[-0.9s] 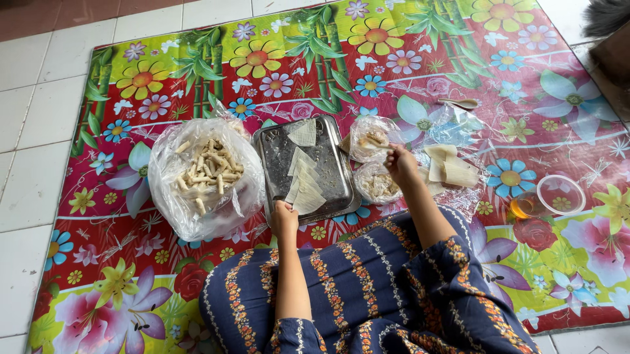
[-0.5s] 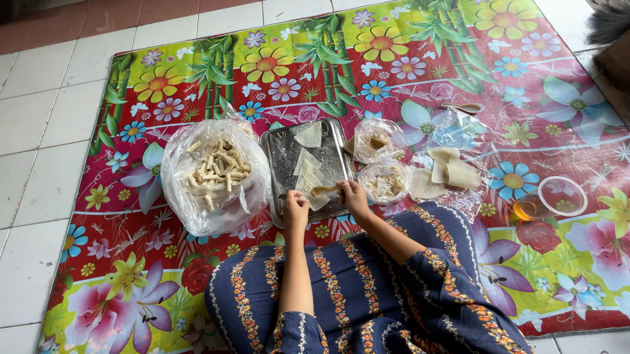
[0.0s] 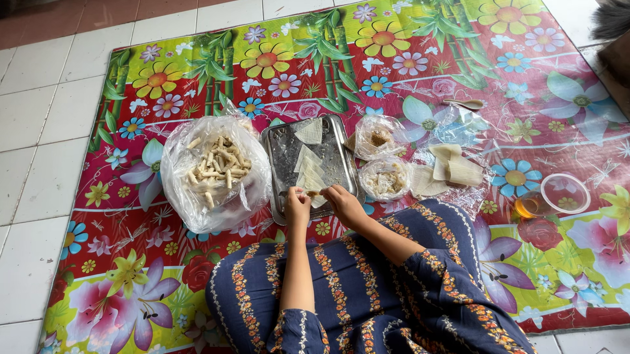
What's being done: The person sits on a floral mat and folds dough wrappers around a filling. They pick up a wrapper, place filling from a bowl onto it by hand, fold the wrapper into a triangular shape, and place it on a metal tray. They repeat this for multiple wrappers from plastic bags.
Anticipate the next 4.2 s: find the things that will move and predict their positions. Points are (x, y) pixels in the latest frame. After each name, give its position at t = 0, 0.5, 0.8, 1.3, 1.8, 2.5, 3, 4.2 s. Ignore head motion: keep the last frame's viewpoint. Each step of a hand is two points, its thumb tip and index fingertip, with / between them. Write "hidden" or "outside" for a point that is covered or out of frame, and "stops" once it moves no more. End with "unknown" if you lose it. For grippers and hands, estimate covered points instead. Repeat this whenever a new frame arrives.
small brown spoon: (317, 194) (381, 138) (380, 137) (373, 139) stops
triangular dough wrapper: (317, 200) (316, 195) (316, 193) (316, 195) (319, 198) (310, 191) (308, 186) (308, 185)
left hand: (306, 196)/(301, 190) (311, 198)/(311, 193) (311, 200)/(312, 194) (307, 204)/(310, 198) (312, 205)/(310, 202) (304, 195)/(303, 190) stops
right hand: (326, 196)/(323, 192) (388, 146)/(386, 142) (391, 143)/(388, 139) (382, 155)/(396, 129) (328, 199)/(330, 192) (315, 189)/(317, 189) (312, 189)/(315, 187) (312, 193)/(311, 190)

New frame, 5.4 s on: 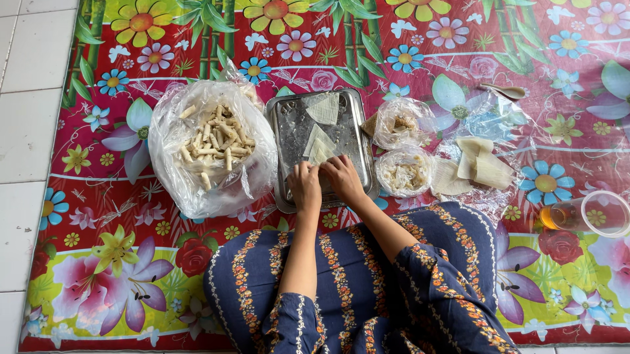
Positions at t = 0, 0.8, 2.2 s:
left hand: (314, 172)/(315, 168) (315, 169)/(314, 167) (312, 160)/(302, 146)
right hand: (324, 173)/(322, 166) (323, 174)/(323, 164) (341, 202)/(331, 186)

